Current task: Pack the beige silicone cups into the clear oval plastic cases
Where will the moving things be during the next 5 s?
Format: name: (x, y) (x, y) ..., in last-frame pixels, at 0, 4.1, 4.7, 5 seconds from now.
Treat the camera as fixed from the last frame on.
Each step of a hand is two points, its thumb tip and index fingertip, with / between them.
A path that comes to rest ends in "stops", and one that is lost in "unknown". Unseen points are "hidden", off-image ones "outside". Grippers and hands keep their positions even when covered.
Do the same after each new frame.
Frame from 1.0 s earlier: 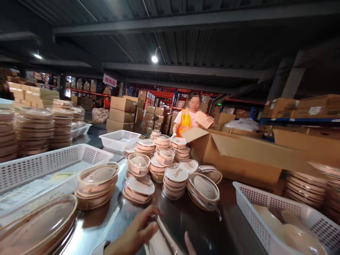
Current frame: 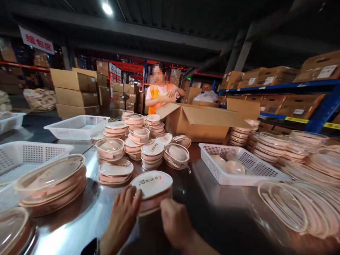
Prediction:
clear oval plastic case with beauty logo: (152, 191) (153, 173) stops
joined pair of beige silicone cups: (152, 199) (127, 206) (137, 210) (137, 209)
small white flat packet: hidden (157, 208) (160, 184) (159, 194)
left hand: (126, 203)/(140, 192) (133, 191)/(135, 192) (131, 184)/(135, 188) (130, 185)/(135, 188)
right hand: (161, 205)/(163, 218) (163, 207)/(156, 210) (160, 196)/(161, 199) (166, 192)/(168, 196)

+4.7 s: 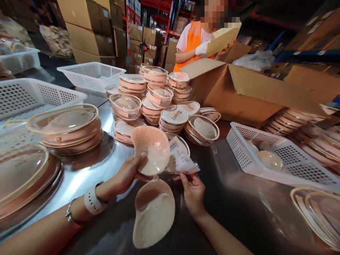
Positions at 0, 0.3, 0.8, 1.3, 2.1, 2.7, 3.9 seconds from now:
joined pair of beige silicone cups: (153, 178) (153, 178) (154, 178) (154, 179) (155, 185) (157, 185) (168, 205)
small white flat packet: (182, 159) (179, 169) (182, 166) (183, 165) (184, 164) (185, 165) (183, 161)
left hand: (149, 152)/(152, 155) (148, 153)/(152, 156) (154, 165)/(156, 160) (157, 166)/(156, 160) (158, 170)/(156, 168) (157, 173)/(155, 169) (166, 210)/(167, 189)
right hand: (180, 172)/(180, 174) (190, 171)/(188, 173) (185, 169)/(179, 170) (186, 171)/(178, 169) (185, 171)/(176, 170) (184, 171)/(176, 172) (194, 169)/(183, 169)

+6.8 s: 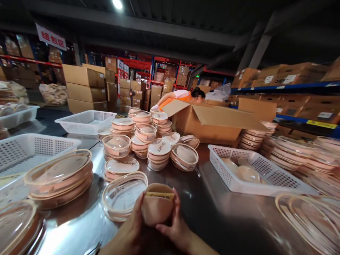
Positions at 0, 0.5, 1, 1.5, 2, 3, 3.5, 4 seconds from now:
clear oval plastic case with beauty logo: (124, 196) (126, 194) (130, 195) (154, 225) (155, 194) (163, 203) (164, 206) (149, 207)
joined pair of beige silicone cups: (158, 205) (172, 196) (160, 203) (157, 226) (154, 191) hidden hidden (149, 208)
left hand: (150, 229)/(138, 195) (132, 211)/(144, 188) (133, 200)/(141, 192) (140, 231)/(152, 201) (145, 209)/(142, 181) (149, 227)/(146, 186) unknown
right hand: (156, 230)/(171, 189) (183, 198)/(168, 195) (170, 209)/(163, 198) (178, 230)/(173, 199) (174, 194)/(171, 188) (168, 212)/(157, 240) (165, 219)/(149, 246) (177, 197)/(180, 212)

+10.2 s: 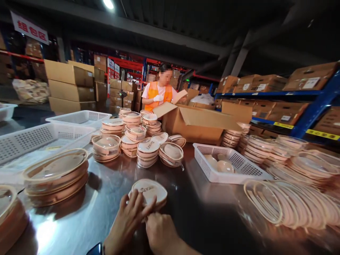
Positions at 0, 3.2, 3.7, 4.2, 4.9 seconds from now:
joined pair of beige silicone cups: hidden (155, 193) (139, 202) (138, 195) (147, 222)
small white flat packet: hidden hidden (146, 187) (165, 184) (162, 177)
right hand: (148, 213)/(149, 225) (164, 178)/(163, 175) (153, 212)/(143, 193) (166, 184)/(165, 182) (163, 190)/(162, 192)

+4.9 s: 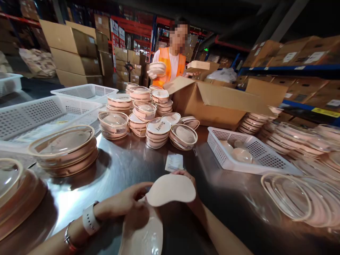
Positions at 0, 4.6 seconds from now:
clear oval plastic case with beige trim: (184, 135) (151, 163)
left hand: (141, 210)/(159, 189) (136, 177)/(143, 166)

